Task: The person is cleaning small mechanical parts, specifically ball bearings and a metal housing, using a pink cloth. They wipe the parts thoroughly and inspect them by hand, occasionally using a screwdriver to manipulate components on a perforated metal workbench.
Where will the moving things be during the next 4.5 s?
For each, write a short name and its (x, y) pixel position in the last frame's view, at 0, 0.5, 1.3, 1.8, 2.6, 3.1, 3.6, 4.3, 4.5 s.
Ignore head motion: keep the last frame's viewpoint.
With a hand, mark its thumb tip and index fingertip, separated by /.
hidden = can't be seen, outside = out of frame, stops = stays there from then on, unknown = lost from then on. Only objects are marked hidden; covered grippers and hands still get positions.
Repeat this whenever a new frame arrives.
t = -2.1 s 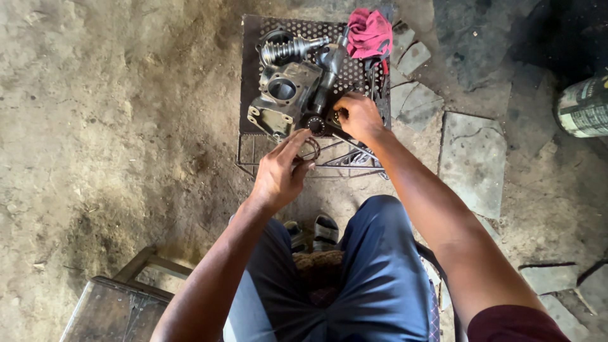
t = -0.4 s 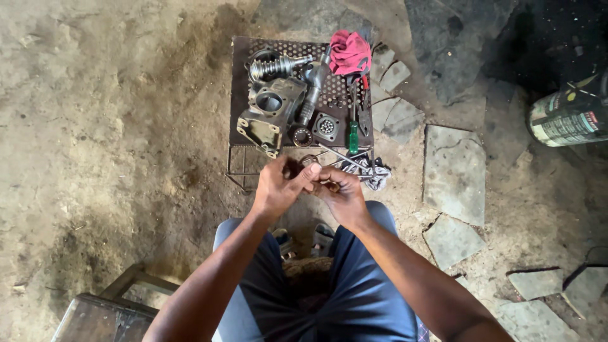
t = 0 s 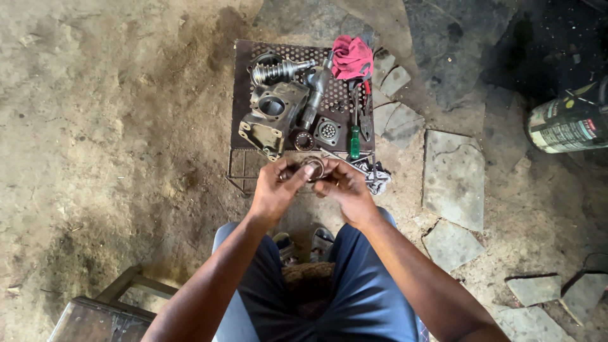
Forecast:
metal bearing cage ring: (313, 168) (313, 175) (321, 170) (323, 172) (320, 174) (330, 171) (318, 173) (317, 173) (312, 169)
left hand: (309, 170)/(306, 174) (318, 180)/(309, 184) (311, 187)/(318, 176) (321, 193)/(324, 175) (324, 195)/(318, 160) (322, 192)/(318, 167) (320, 187)/(314, 175) (326, 189)/(313, 154) (326, 186)/(306, 155)
right hand: (318, 187)/(318, 165) (312, 196)/(314, 161) (337, 171)/(322, 161) (329, 174)/(326, 167) (324, 177)/(321, 170) (336, 167)/(332, 160) (331, 172)/(322, 170) (337, 166)/(321, 173) (335, 171)/(321, 176)

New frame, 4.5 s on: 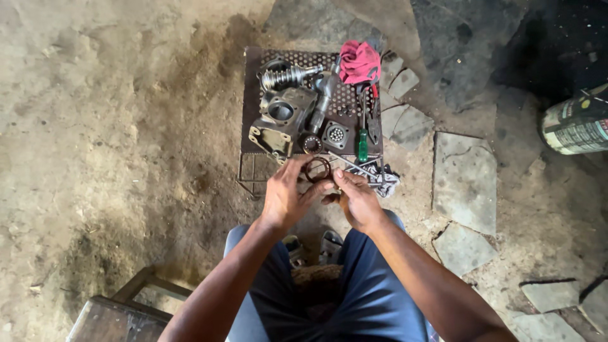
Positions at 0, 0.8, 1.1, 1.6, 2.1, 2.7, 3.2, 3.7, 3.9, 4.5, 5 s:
metal bearing cage ring: (317, 169) (321, 181) (321, 177) (319, 167) (316, 166) (317, 168) (317, 167) (320, 171) (324, 171) (328, 179) (327, 180)
left hand: (331, 186)/(311, 155) (331, 199)/(320, 166) (325, 197)/(317, 163) (325, 187)/(307, 155) (325, 187)/(304, 152) (324, 187)/(306, 152) (321, 184)/(308, 150) (327, 189)/(313, 156) (327, 189)/(317, 160) (332, 198)/(323, 166) (333, 200)/(322, 162)
right hand: (341, 171)/(326, 177) (332, 181)/(328, 182) (335, 180)/(329, 182) (339, 180)/(335, 169) (336, 180)/(335, 169) (335, 184)/(334, 172) (340, 181)/(336, 172) (343, 177)/(336, 171) (344, 176)/(339, 165) (340, 179)/(334, 170) (344, 177)/(329, 171)

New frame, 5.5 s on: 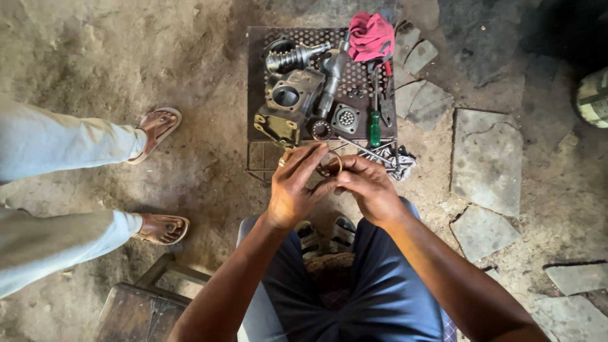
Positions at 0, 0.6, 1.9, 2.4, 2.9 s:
metal bearing cage ring: (330, 164) (368, 149) (343, 118) stops
left hand: (338, 180)/(325, 146) (328, 174)/(318, 141) (322, 177)/(319, 155) stops
right hand: (345, 172)/(335, 163) (365, 148)/(362, 144) (343, 130)/(353, 112) (340, 129)/(349, 113) (317, 142)/(318, 134)

